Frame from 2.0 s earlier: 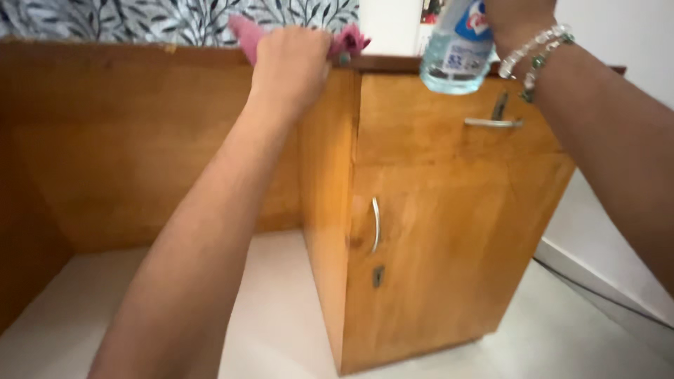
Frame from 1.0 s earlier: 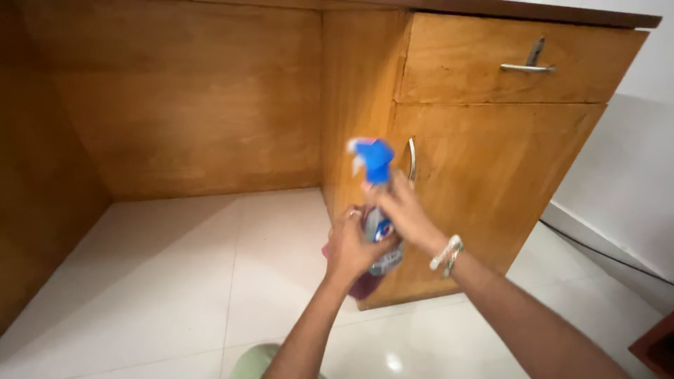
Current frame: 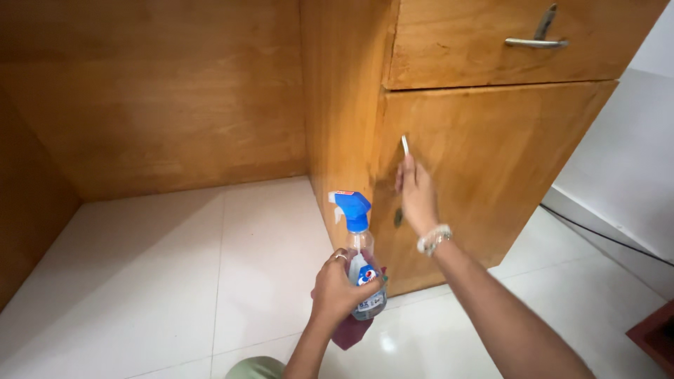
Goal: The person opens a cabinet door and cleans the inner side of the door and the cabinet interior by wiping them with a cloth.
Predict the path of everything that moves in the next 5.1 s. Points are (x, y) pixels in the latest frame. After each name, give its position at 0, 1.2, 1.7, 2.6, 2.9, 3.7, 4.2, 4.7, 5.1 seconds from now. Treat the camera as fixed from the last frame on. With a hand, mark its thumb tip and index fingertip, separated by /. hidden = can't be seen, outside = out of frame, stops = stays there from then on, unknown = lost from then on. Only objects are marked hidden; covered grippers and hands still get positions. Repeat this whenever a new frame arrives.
pink cleaning cloth: (351, 330) outside outside (398, 288) (430, 313) (371, 231) (374, 234) (384, 231) (398, 213)
clear spray bottle with blue trigger: (362, 265) (387, 308) (409, 310) (442, 237) (473, 251) (446, 214) (428, 215) (545, 238) (568, 228)
wooden cabinet door: (479, 184) (531, 249) (661, 274) outside stops
left hand: (379, 280)/(357, 260) (406, 332)/(381, 293) (431, 336)/(404, 295) (450, 267)/(428, 243) (489, 288)/(465, 252) (389, 174)/(341, 162) (373, 184)/(351, 167) (379, 191)/(357, 172) (411, 201)/(390, 176)
right hand: (409, 159)/(399, 178) (610, 253)/(583, 277) outside (524, 185)/(510, 170) (474, 208)/(462, 200) (442, 169)/(434, 172) (425, 175)/(425, 166) (556, 197)/(550, 204) (577, 183)/(578, 193)

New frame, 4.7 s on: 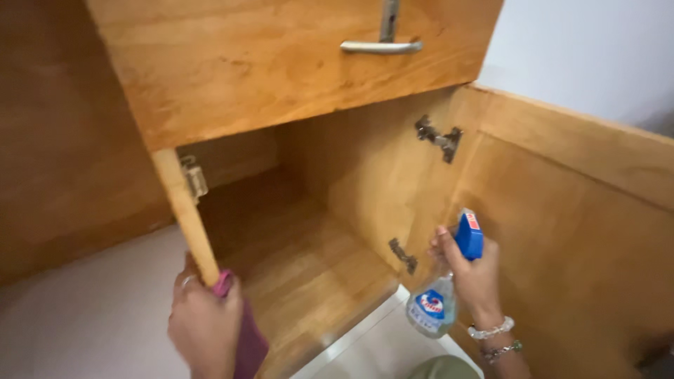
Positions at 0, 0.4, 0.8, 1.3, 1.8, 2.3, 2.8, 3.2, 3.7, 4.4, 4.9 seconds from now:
pink cleaning cloth: (245, 335) (257, 308) (347, 356) (339, 373) (350, 374) (368, 378) outside (429, 348) (376, 349) (439, 306) (535, 280)
clear spray bottle with blue trigger: (442, 286) (463, 269) (437, 320) (424, 354) (564, 325) outside outside (489, 346) (413, 335) (404, 354) (404, 354)
left hand: (227, 275)/(186, 255) (275, 280)/(235, 253) (356, 326)/(342, 290) (343, 320)/(327, 292) (352, 318)/(335, 290) (375, 324)/(361, 291) (428, 328)/(426, 309) (438, 303)/(427, 286) (382, 297)/(370, 300) (473, 265)/(457, 274) (526, 202)/(518, 202)
right hand: (443, 232)/(439, 239) (460, 213)/(463, 221) (433, 267)/(434, 281) (428, 293)/(424, 307) (607, 258)/(603, 267) outside outside (460, 331)/(478, 328) (399, 337)/(410, 319) (450, 316)/(448, 301) (568, 258)/(549, 241)

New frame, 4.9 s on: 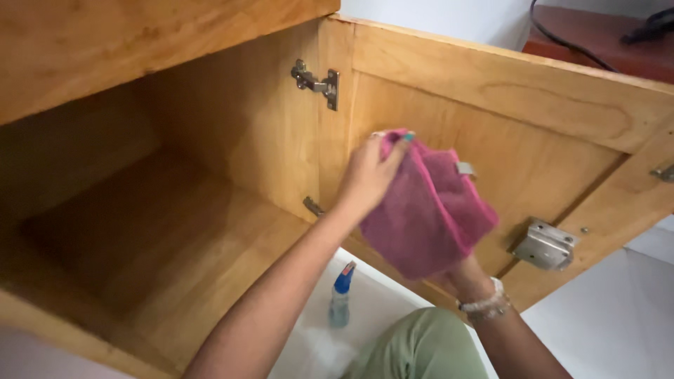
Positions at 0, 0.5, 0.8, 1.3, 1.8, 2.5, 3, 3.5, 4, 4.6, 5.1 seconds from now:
pink cleaning cloth: (427, 208) (608, 160) (567, 103) (466, 82) (389, 66) (402, 73) (530, 107) (544, 111) (416, 75) (378, 76) (465, 90)
wooden cabinet door: (479, 163) (459, 165) (448, 165) (444, 169) (440, 173) (452, 183) (460, 191) (455, 189) (447, 186) (439, 183) (443, 188)
right hand: (448, 182)/(434, 169) (538, 127)/(581, 84) (540, 126)/(604, 49) (445, 100)/(510, 53) (355, 73)/(402, 32) (383, 71)/(424, 34) (513, 114)/(577, 76) (523, 123)/(598, 62) (394, 82)/(449, 42) (363, 51)/(398, 35) (454, 94)/(501, 53)

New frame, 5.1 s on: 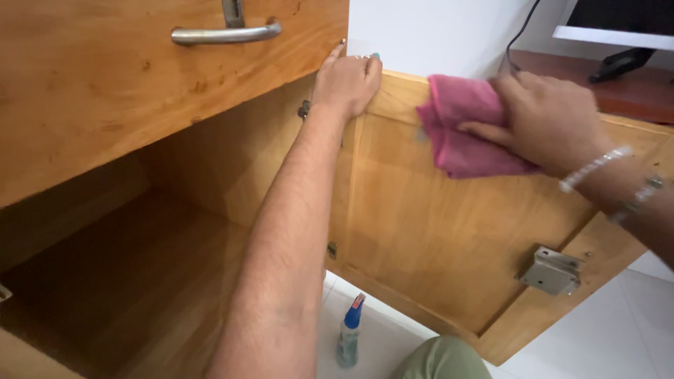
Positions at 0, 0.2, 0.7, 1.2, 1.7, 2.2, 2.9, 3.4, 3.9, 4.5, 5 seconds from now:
pink cleaning cloth: (472, 126) (522, 139) (619, 169) (461, 116) (394, 114) (373, 176) (360, 243) (361, 255) (363, 191) (397, 134) (601, 156)
wooden cabinet door: (453, 216) (455, 212) (451, 213) (448, 212) (442, 209) (430, 194) (427, 191) (425, 188) (448, 209) (458, 219) (449, 208)
left hand: (377, 55)/(373, 69) (374, 56)/(371, 74) (374, 59)/(368, 81) (374, 51)/(369, 74) (371, 62)/(368, 75) (371, 72)/(372, 71) unknown
right hand: (463, 130)/(501, 94) (518, 149)/(556, 101) (600, 191)/(654, 121) (430, 133)/(452, 78) (355, 145)/(347, 116) (347, 198)/(337, 174) (344, 258)/(332, 244) (349, 271)/(329, 259) (353, 213)/(332, 191) (408, 151)/(393, 112) (641, 158)/(662, 108)

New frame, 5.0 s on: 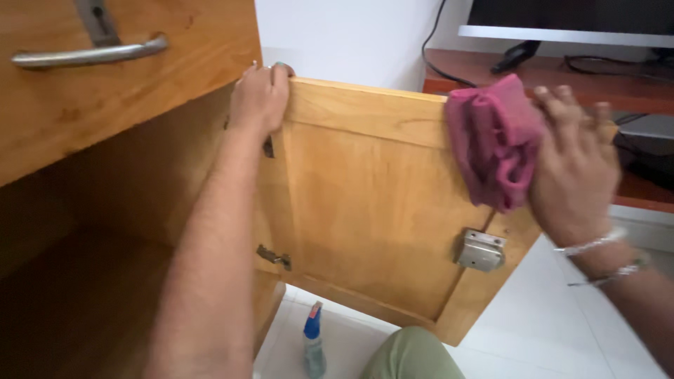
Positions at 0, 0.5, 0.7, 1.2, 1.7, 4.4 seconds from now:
pink cleaning cloth: (495, 142) (620, 125) (532, 143) (501, 215) (556, 119) (475, 293)
wooden cabinet door: (384, 205) (382, 205) (394, 204) (394, 202) (388, 201) (400, 217)
left hand: (279, 66)/(292, 76) (452, 84)/(443, 80) (467, 84)/(444, 106) stops
right hand: (525, 140)/(532, 95) (561, 147)/(575, 99) (516, 155)/(531, 108) (483, 229)/(496, 194) (560, 127)/(596, 83) (482, 311)/(465, 294)

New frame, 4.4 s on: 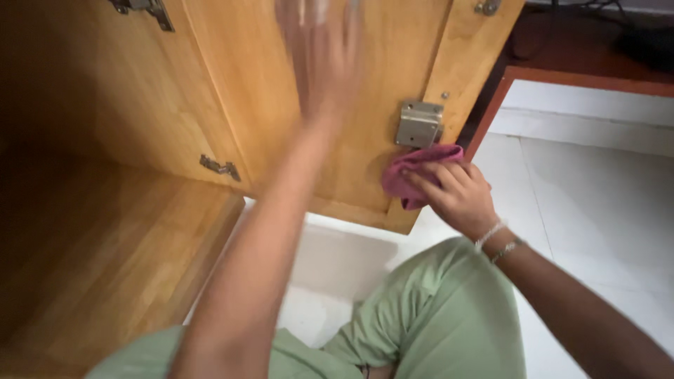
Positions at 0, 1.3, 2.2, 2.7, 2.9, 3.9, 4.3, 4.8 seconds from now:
pink cleaning cloth: (416, 174) (405, 219) (322, 201) (275, 188) (275, 191) (381, 218) (372, 217) (303, 200)
wooden cabinet door: (337, 95) (350, 137) (348, 141) (347, 148) (345, 149) (345, 128) (344, 129) (344, 141)
right hand: (423, 192)/(405, 175) (410, 231)/(386, 217) (327, 217)/(294, 209) (278, 200)/(245, 192) (276, 205)/(247, 194) (371, 238)/(360, 212) (360, 237)/(341, 216) (305, 218)/(275, 200)

